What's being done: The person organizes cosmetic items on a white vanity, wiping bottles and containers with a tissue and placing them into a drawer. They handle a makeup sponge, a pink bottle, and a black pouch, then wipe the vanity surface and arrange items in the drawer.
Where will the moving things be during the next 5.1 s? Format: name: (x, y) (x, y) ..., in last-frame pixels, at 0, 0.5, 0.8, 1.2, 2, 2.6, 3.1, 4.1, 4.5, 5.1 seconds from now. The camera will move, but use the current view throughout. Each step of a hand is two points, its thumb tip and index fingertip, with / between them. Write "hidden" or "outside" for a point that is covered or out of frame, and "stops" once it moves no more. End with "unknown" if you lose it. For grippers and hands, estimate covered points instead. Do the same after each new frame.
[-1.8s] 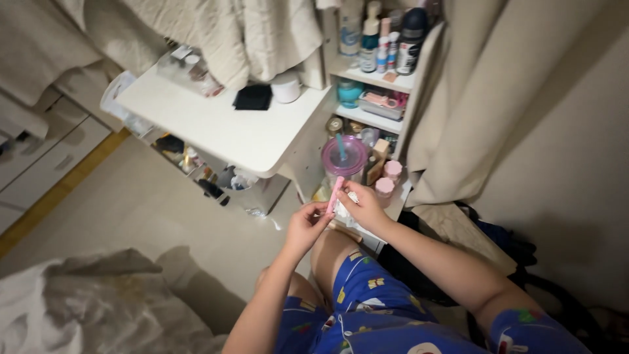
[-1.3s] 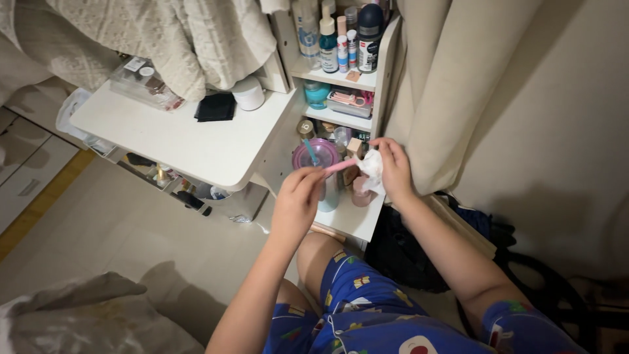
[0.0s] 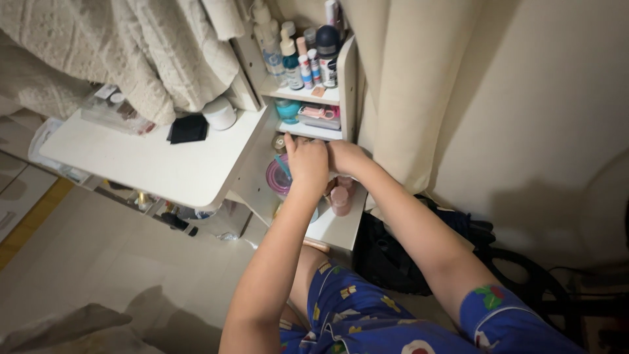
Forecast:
white tissue: hidden hidden hidden hidden (337, 180) (325, 240) (339, 241) (164, 157) (147, 137) (112, 155)
left hand: (316, 151)/(316, 151) (318, 153)/(317, 150) (320, 159)/(320, 148) (321, 173)/(322, 159) (327, 202)/(329, 181) (303, 249)/(304, 234) (296, 246)/(297, 238) (182, 181)/(175, 164) (159, 166)/(155, 147) (114, 182)/(111, 165)
right hand: (322, 163)/(327, 159) (325, 167)/(328, 159) (329, 165)/(333, 162) (340, 180)/(326, 154) (338, 182)/(337, 168) (331, 246)/(321, 232) (349, 251)/(334, 245) (192, 182)/(180, 163) (180, 180)/(174, 159) (133, 209)/(130, 176)

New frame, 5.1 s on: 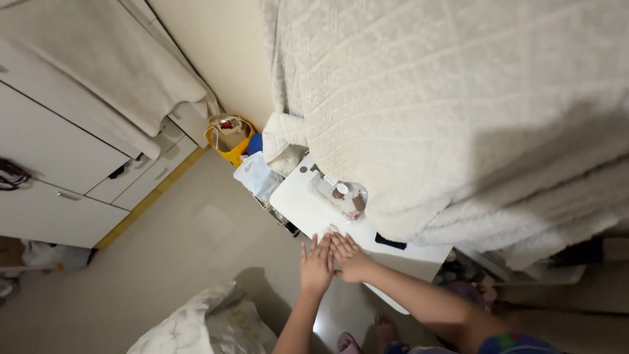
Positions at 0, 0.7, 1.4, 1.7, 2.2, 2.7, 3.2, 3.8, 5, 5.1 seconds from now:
white tissue: (334, 232) (315, 209) (308, 206) (335, 221) (343, 222) (325, 220) (325, 220) (336, 217) (320, 165) (321, 161)
left hand: (330, 253)/(327, 235) (312, 227)/(310, 209) (301, 210)/(308, 196) (318, 187)/(328, 169) (330, 196)/(329, 172) (325, 198)/(333, 179) (321, 187)/(318, 175) (335, 181)/(336, 175) (290, 197)/(290, 192) (287, 198)/(287, 194)
right hand: (334, 273)/(330, 241) (311, 253)/(314, 215) (302, 241)/(309, 214) (328, 250)/(334, 226) (332, 248)/(341, 226) (327, 204)/(330, 186) (331, 211)/(338, 197) (343, 230)/(344, 220) (306, 188)/(311, 169) (310, 181)/(313, 164)

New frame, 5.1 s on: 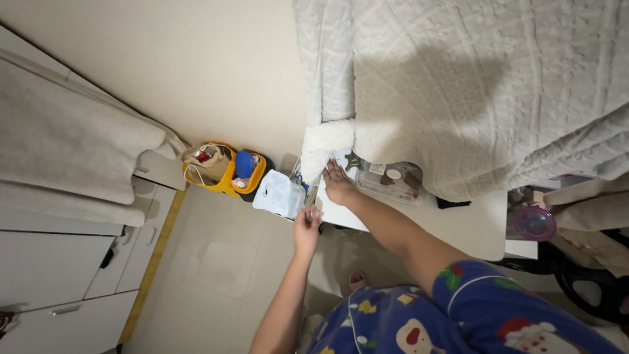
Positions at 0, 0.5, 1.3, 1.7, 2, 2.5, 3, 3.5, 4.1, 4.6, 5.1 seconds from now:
white tissue: (333, 160) (329, 180) (437, 218) (467, 212) (462, 219) (467, 210) (467, 225) (433, 226) (431, 224) (345, 225) (344, 212)
flat black pouch: (453, 204) (453, 204) (453, 204) (453, 204) (466, 210) (458, 210) (450, 213) (421, 232) (415, 239) (345, 256) (360, 257)
small white-capped tube: (312, 197) (314, 206) hidden hidden hidden hidden hidden hidden hidden hidden (358, 231)
left hand: (318, 213)/(315, 209) (317, 215)/(315, 211) (394, 220)/(394, 221) (415, 220)/(418, 218) (442, 215)/(432, 206) (426, 178)/(422, 172) (445, 229)/(422, 204) (405, 251)/(392, 221) (390, 253)/(394, 231) (340, 262)/(332, 247) (349, 270)/(351, 245)
right hand: (329, 185)/(324, 166) (325, 199)/(325, 180) (433, 244)/(428, 221) (457, 239)/(451, 220) (461, 244)/(449, 225) (465, 234)/(455, 216) (473, 250)/(459, 239) (440, 247)/(423, 230) (439, 250)/(424, 233) (351, 244)/(340, 228) (367, 232)/(362, 228)

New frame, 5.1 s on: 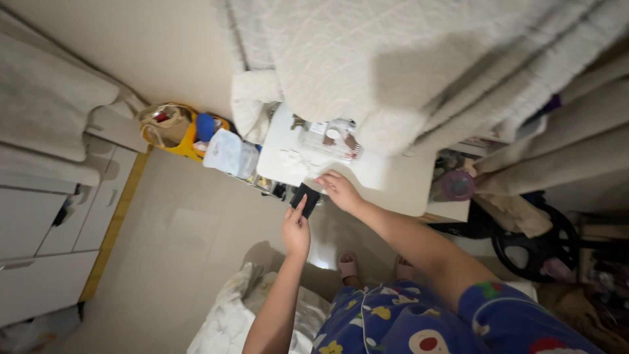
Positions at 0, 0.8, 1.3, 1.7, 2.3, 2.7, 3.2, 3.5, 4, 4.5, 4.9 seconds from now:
flat black pouch: (306, 200) (388, 204) (408, 216) (409, 220) (419, 200) (433, 192) (404, 227) (413, 222) (409, 221) (405, 222) (403, 227)
small white-capped tube: (313, 184) (408, 210) (440, 209) (437, 219) (446, 240) hidden hidden hidden hidden hidden hidden
white drawer with wooden handle: hidden hidden hidden hidden hidden (432, 221) (432, 221) (432, 221) (423, 224) (420, 213) (452, 234)
left hand: (302, 218)/(304, 195) (386, 206)/(390, 215) (403, 218)/(404, 216) (407, 222)/(407, 215) (420, 203)/(410, 208) (435, 195)/(419, 193) (404, 234)/(397, 227) (412, 223)/(412, 217) (407, 220)/(406, 214) (404, 221)/(402, 214) (402, 227)/(398, 222)
right hand: (321, 184)/(317, 182) (404, 199)/(397, 195) (425, 209)/(424, 206) (426, 218)/(424, 213) (445, 236)/(439, 232) (447, 242)/(439, 235) (432, 240)/(433, 236) (439, 224)/(430, 226) (428, 223)/(422, 226) (423, 228)/(423, 236) (456, 246)/(452, 238)

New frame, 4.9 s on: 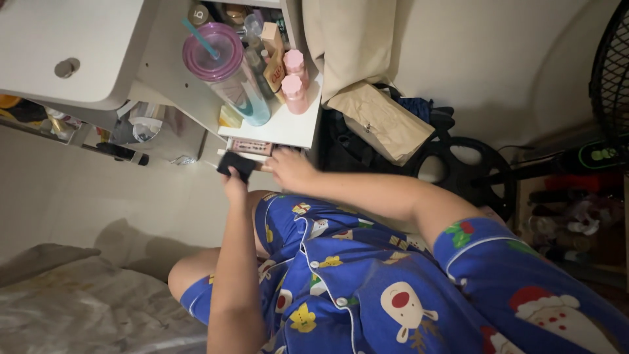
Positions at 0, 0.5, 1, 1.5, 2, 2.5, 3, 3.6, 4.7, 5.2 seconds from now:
flat black pouch: (237, 166) (254, 161) (246, 161) (258, 162) (280, 166) (261, 155) (257, 153) (271, 163) (287, 174) (287, 174)
left hand: (231, 165)/(233, 160) (248, 158)/(238, 150) (241, 161)/(232, 162) (257, 163)/(247, 159) (276, 163)/(267, 160) (257, 162)/(243, 161) (252, 163)/(240, 157) (271, 165)/(263, 158) (267, 171)/(256, 158) (266, 176)/(237, 164)
right hand: (275, 175)/(270, 165) (282, 172)/(284, 171) (279, 187)/(285, 182) (280, 141)/(277, 139) (285, 156)/(279, 147) (291, 158)/(295, 155) (265, 148)/(263, 134) (274, 160)/(265, 147) (292, 162)/(291, 159) (280, 157)/(260, 152)

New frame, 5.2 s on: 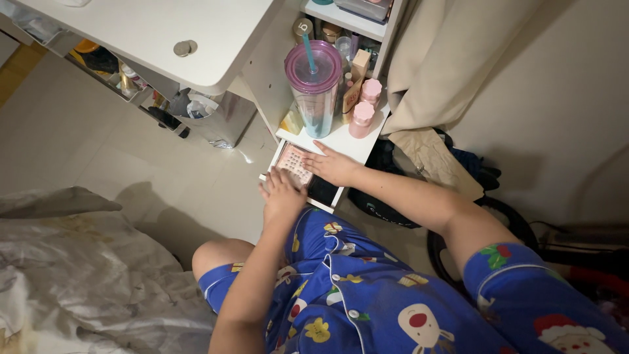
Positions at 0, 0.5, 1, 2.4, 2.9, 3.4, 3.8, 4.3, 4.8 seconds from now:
white drawer with wooden handle: (304, 178) (307, 177) (309, 175) (312, 167) (320, 161) stops
left hand: (303, 187)/(279, 168) (297, 183)/(257, 169) (282, 171)/(260, 175) (281, 142)/(291, 137) (276, 156)/(279, 154) (284, 172)/(285, 165) (281, 180)/(281, 174) (292, 179)/(297, 162) (296, 180)/(299, 173)
right hand: (322, 173)/(304, 163) (319, 205)/(312, 195) (315, 205)/(296, 183) (326, 179)/(311, 155) (332, 188)/(322, 176) (326, 188)/(319, 176) (325, 184)/(313, 183) (316, 196)/(309, 184) (346, 198)/(334, 185)

